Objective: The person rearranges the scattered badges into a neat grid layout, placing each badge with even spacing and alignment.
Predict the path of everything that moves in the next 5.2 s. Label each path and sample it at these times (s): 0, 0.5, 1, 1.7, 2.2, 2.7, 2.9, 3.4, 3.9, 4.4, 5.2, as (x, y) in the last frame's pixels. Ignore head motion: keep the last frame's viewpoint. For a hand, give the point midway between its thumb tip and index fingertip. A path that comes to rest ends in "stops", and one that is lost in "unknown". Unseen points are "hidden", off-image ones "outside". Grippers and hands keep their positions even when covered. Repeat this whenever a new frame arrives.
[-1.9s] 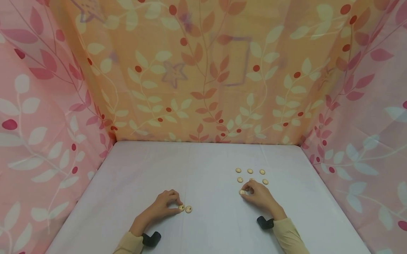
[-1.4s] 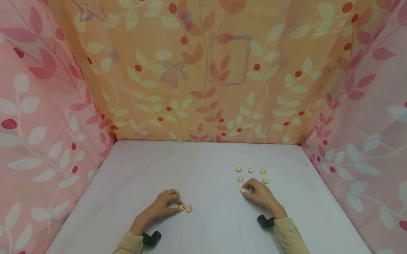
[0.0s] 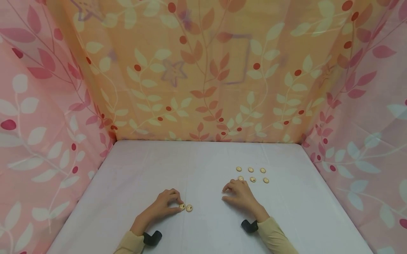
round cream badge with dark mark: (189, 207) (189, 207) (189, 207) (189, 209) (189, 209) (190, 210) (190, 209) (196, 206) (205, 202) (213, 198) (228, 193)
right hand: (223, 196) (208, 202) (196, 208) (189, 212) (188, 212) (189, 212) (189, 211) (195, 208) (204, 204) (213, 200) (228, 194)

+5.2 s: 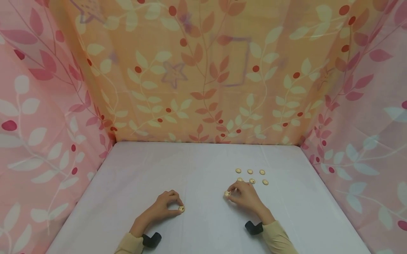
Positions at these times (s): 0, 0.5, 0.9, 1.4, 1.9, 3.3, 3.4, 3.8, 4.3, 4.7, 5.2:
round cream badge with dark mark: (228, 194) (239, 192) (247, 192) (259, 192) (269, 193) stops
round cream badge with dark mark: (181, 209) (182, 209) (181, 209) (182, 208) (182, 208) (212, 202) (216, 201) (229, 199) (241, 195) (251, 194) (255, 192)
left hand: (180, 211) (180, 211) (180, 211) (180, 211) (181, 210) (211, 203) (215, 203) (228, 202) (241, 197) (250, 195) (256, 193)
right hand: (227, 196) (239, 195) (248, 194) (260, 195) (270, 195) stops

